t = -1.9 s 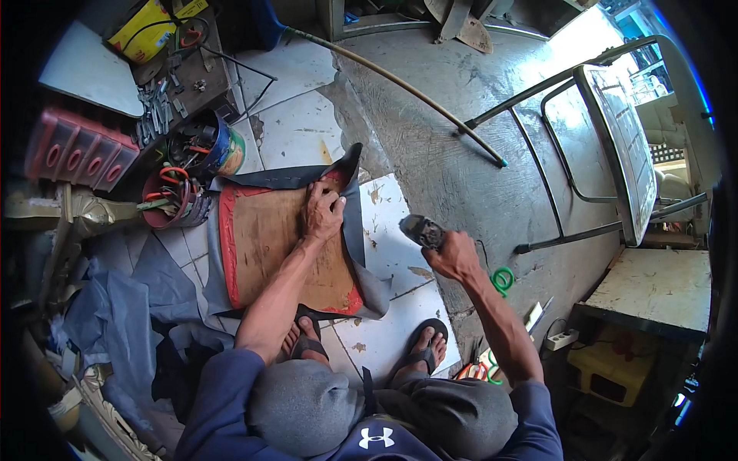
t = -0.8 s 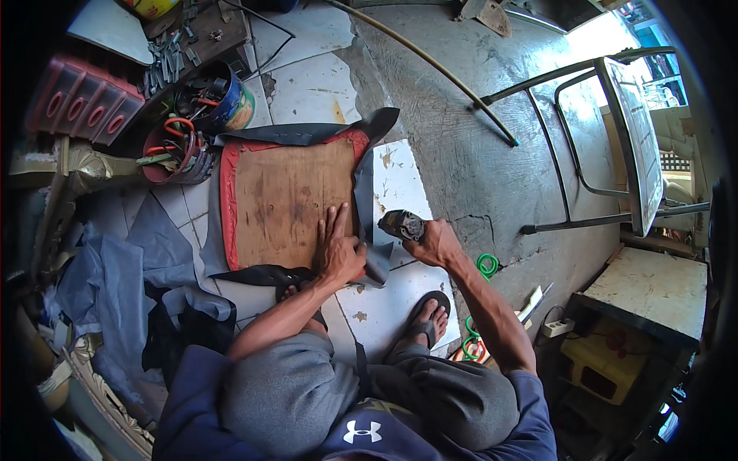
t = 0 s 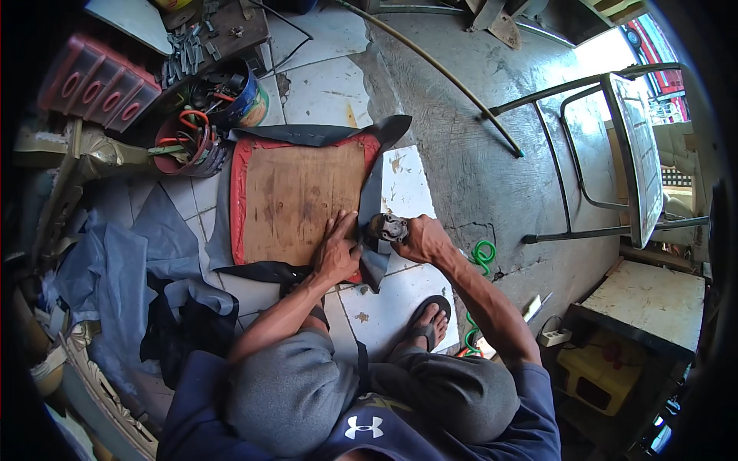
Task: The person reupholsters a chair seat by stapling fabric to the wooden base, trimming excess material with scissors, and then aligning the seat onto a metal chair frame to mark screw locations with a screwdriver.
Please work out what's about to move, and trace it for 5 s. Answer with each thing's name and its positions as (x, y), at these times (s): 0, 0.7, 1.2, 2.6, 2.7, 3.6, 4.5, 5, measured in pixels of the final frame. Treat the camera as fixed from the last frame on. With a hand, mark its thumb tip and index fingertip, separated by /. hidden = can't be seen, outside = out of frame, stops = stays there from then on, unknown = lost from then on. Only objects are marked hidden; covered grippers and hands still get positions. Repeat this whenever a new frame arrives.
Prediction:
wooden chair seat with grey fabric cover: (302, 203) (307, 205) (304, 206) (364, 197) (368, 199) (331, 217) stops
blue pneumatic staple gun: (390, 229) (419, 213) (479, 273) (479, 299) stops
left hand: (358, 250)/(355, 248) (315, 218)/(315, 214) (227, 206)/(218, 210) (319, 205)/(306, 186) (302, 214)/(285, 200) (263, 202)/(250, 192) (404, 248)/(385, 233) (384, 208)/(378, 207)
right hand: (396, 241)/(402, 231) (421, 230)/(429, 226) (476, 280)/(500, 261) (430, 225)/(442, 222) (448, 218)/(464, 215) (394, 274)/(399, 280) (377, 267)/(382, 267) (373, 272)/(383, 274)

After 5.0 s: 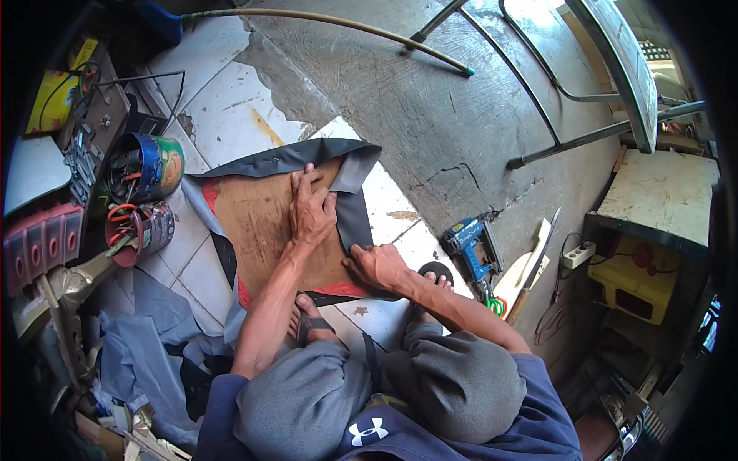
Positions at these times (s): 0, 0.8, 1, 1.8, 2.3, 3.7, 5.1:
blue pneumatic staple gun: (470, 250) (449, 212) (390, 203) (381, 215) (400, 226) (432, 222) (466, 255)
left hand: (333, 194)/(328, 195) (329, 188)/(328, 191) (332, 189)/(330, 192) (332, 187)/(330, 189) (362, 249)/(350, 250) (351, 263)/(343, 256) (367, 275)/(369, 254)
right hand: (350, 263)/(363, 259) (448, 233)/(453, 219) (402, 215)/(400, 200) (395, 225)/(392, 211) (410, 237)/(407, 222) (437, 236)/(442, 212) (377, 267)/(390, 276)

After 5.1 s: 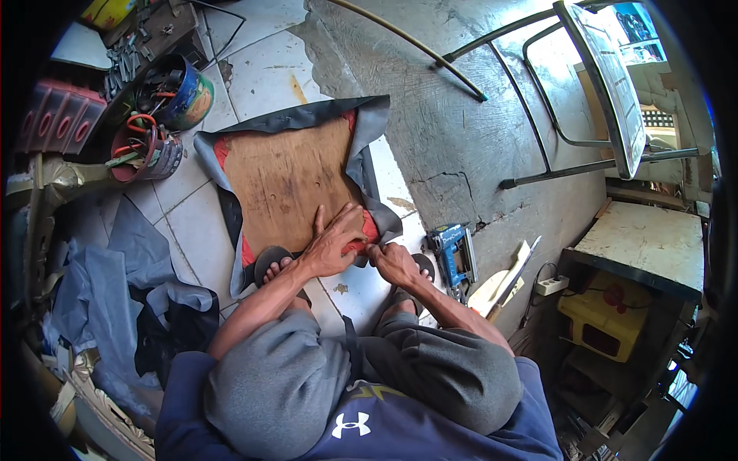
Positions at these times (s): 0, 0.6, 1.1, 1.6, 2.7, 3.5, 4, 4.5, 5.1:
blue pneumatic staple gun: (452, 254) (452, 246) (392, 268) (384, 265) (397, 264) (404, 248) (397, 236) (398, 226) (445, 236)
left hand: (355, 255)/(362, 236) (364, 241)/(361, 233) (362, 242)/(360, 225) (362, 241)/(361, 227) (368, 232)/(364, 224) (363, 230)/(355, 227) (358, 238)/(355, 237) (358, 231)/(352, 228) (358, 259)/(349, 245)
right hand: (368, 248)/(376, 262) (442, 261)/(464, 243) (404, 285)/(402, 261) (397, 278)/(398, 257) (409, 276)/(408, 258) (419, 260)/(413, 242) (415, 247)/(409, 228) (412, 236)/(407, 220) (440, 256)/(450, 243)

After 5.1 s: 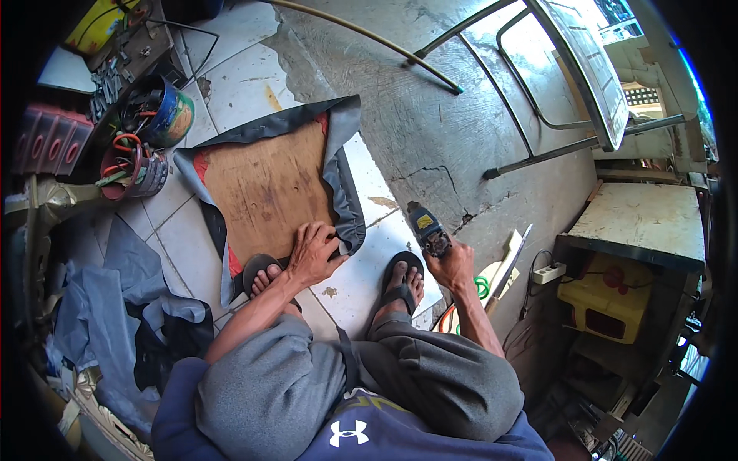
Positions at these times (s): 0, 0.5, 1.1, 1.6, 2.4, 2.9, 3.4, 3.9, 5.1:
blue pneumatic staple gun: (429, 232) (459, 232) (466, 232) (421, 209) (416, 206) (393, 216) (395, 213) (470, 208) (459, 227)
long knife with wooden handle: (511, 267) (511, 267) (511, 267) (511, 267) (511, 267) (511, 267) (506, 276) (559, 280) (619, 289)
left hand: (344, 262)/(335, 249) (348, 250)/(346, 242) (357, 246)/(351, 231) (394, 241)/(376, 214) (384, 237)/(365, 216) (382, 247)/(376, 254) (404, 213)/(397, 232) (486, 195)/(468, 214) (465, 230)/(454, 243)
right hand: (427, 252)/(436, 239) (450, 245)/(462, 243) (457, 243)/(458, 244) (420, 228)/(411, 221) (411, 223)/(403, 223) (399, 213)/(387, 225) (473, 305)/(486, 307) (498, 302)/(496, 294) (575, 295)/(580, 290)

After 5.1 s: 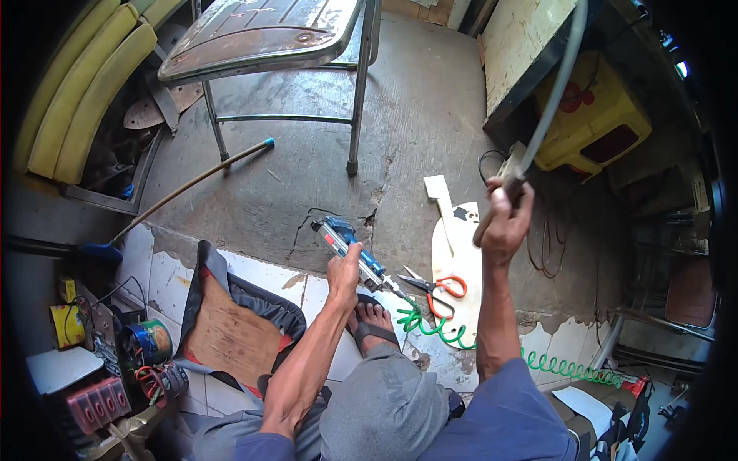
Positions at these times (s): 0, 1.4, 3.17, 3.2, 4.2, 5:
blue pneumatic staple gun: (349, 248) (355, 222) (348, 271) (350, 272) (297, 297) (294, 305)
long knife with wooden handle: (542, 127) (453, 205) stops
left hand: (356, 245)/(360, 262) (348, 260)/(328, 248) (289, 354)/(276, 350) (299, 353)/(285, 347) (282, 304)/(279, 304) (284, 305)/(282, 302)
right hand: (500, 192)/(506, 177) (368, 216)/(360, 230) (356, 287)/(362, 272) (355, 293)/(365, 282) (312, 310)/(321, 297) (308, 323)/(318, 310)

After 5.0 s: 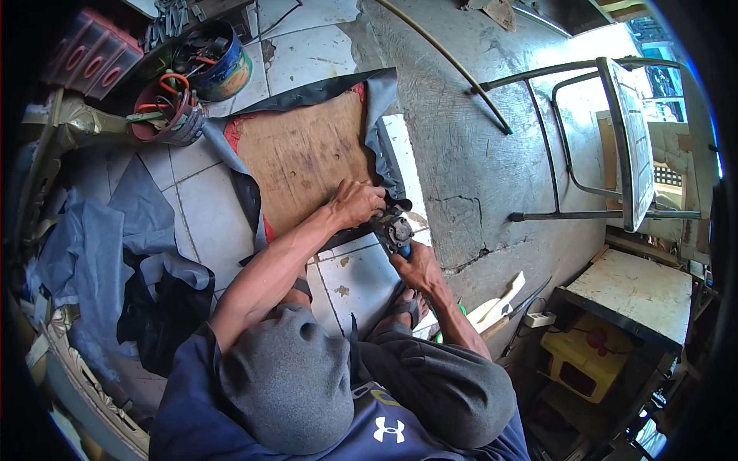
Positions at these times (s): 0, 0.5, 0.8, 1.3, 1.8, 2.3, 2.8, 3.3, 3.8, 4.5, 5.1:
wooden chair seat with grey fabric cover: (304, 159) (302, 168) (288, 165) (258, 194) (247, 191) (239, 188) (233, 190) (231, 192) (221, 194) (245, 187) (239, 190)
blue pneumatic staple gun: (394, 230) (441, 244) (434, 254) (431, 252) (411, 250) (363, 235) (365, 226) (366, 210) (351, 199) (385, 232) (356, 238)
left hand: (378, 215)/(379, 210) (374, 218)/(376, 213) (308, 241)/(307, 234) (242, 266)/(245, 261) (336, 212)/(323, 214) (330, 213)/(320, 216) (331, 206)/(322, 209) (329, 209)/(324, 212) (327, 211)/(319, 214) (327, 226)/(321, 227) (325, 223)/(319, 235)
right hand: (393, 258)/(401, 255) (429, 263)/(432, 269) (427, 270)/(430, 278) (421, 270)/(424, 271) (410, 273)/(415, 265) (378, 245)/(372, 223) (382, 235)/(377, 218) (381, 217)/(374, 201) (370, 209)/(368, 193) (383, 255)/(388, 240) (367, 253)/(370, 237)

